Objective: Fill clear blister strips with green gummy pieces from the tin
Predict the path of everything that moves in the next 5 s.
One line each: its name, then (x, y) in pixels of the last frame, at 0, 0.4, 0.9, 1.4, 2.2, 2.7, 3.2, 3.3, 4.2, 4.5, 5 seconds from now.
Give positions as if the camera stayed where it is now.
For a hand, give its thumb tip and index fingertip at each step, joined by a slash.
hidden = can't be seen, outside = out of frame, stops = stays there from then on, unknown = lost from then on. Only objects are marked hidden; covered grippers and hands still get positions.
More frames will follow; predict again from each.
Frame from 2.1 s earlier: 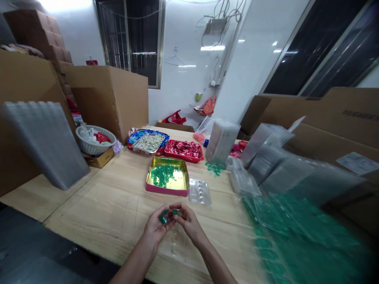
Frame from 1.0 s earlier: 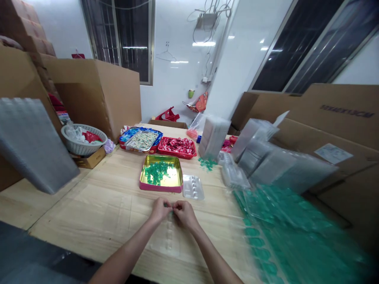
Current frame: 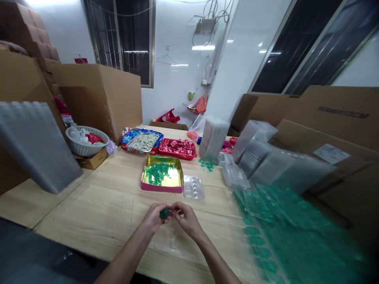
clear blister strip: (173, 234) (173, 234) (173, 234) (173, 234) (173, 234) (173, 234) (173, 234) (173, 234) (173, 234) (173, 234) (175, 218)
handful of green gummy pieces: (164, 213) (166, 217) (166, 214) (163, 214) (164, 217) (165, 219) (163, 221) (166, 222) (171, 229) (173, 231) (171, 223)
left hand: (169, 203)/(171, 207) (171, 208)/(171, 212) (175, 216)/(173, 214) (167, 200)/(170, 209) (174, 222)/(172, 219) (171, 221)/(171, 219) (159, 200)/(168, 206) (158, 200)/(169, 206) (173, 229)/(173, 230) (172, 232)/(172, 229) (175, 226)/(175, 224)
right hand: (174, 213)/(170, 212) (173, 219)/(168, 217) (175, 216)/(176, 220) (176, 213)/(173, 214) (173, 220)/(175, 222) (177, 223)/(174, 225) (171, 224)/(167, 222) (169, 227)/(162, 221) (174, 229)/(176, 231) (176, 232)/(175, 232) (179, 227)/(177, 227)

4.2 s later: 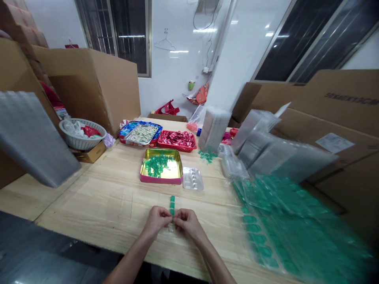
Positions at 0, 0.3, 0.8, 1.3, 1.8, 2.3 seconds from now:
clear blister strip: (172, 215) (172, 215) (173, 209) (170, 205) stops
left hand: (172, 219)/(172, 219) (171, 222)/(172, 219) (174, 216)/(174, 214) (168, 216)/(172, 217) (167, 205)/(167, 209) (167, 206)/(165, 208)
right hand: (173, 219)/(175, 220) (175, 222)/(174, 221) (178, 217)/(177, 217) (173, 188)/(169, 190) (162, 171)/(160, 170) (168, 209)/(169, 206)

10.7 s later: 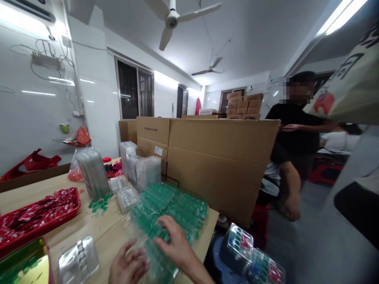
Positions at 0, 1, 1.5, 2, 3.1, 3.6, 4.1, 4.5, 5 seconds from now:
clear blister strip: (149, 249) (179, 228) hidden hidden hidden hidden hidden hidden hidden
left hand: (144, 256)/(136, 241) (173, 236)/(157, 225) outside outside outside outside outside outside outside
right hand: (158, 239)/(156, 221) (192, 212)/(189, 205) (146, 221)/(148, 213) outside outside outside outside outside outside

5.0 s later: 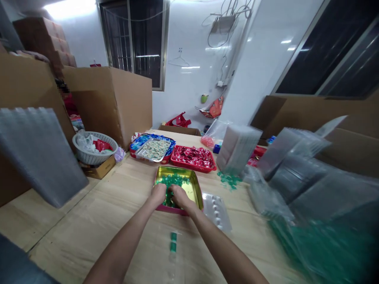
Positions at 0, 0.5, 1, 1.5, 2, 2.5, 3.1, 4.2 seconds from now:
green gummy piece: hidden (166, 201) (163, 254) (163, 257) (168, 265) (174, 273) (177, 272) hidden
left hand: (163, 194)/(166, 193) (166, 199)/(165, 196) (163, 257)/(159, 252) (162, 261)/(160, 254) (170, 275)/(166, 266) (171, 278)/(173, 276) (172, 272)/(179, 276) (179, 271)/(176, 265)
right hand: (175, 197)/(169, 195) (177, 204)/(176, 203) (178, 251)/(174, 252) (176, 263)/(173, 275) (172, 272)/(169, 263) (179, 277)/(178, 280) (172, 205)/(166, 200) (180, 277)/(180, 266)

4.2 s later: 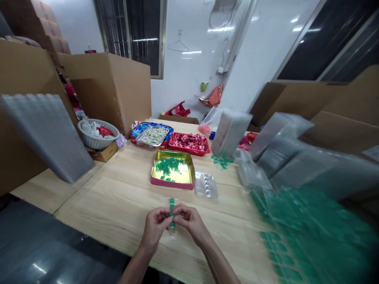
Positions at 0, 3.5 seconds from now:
right hand: (173, 219)/(174, 214) outside

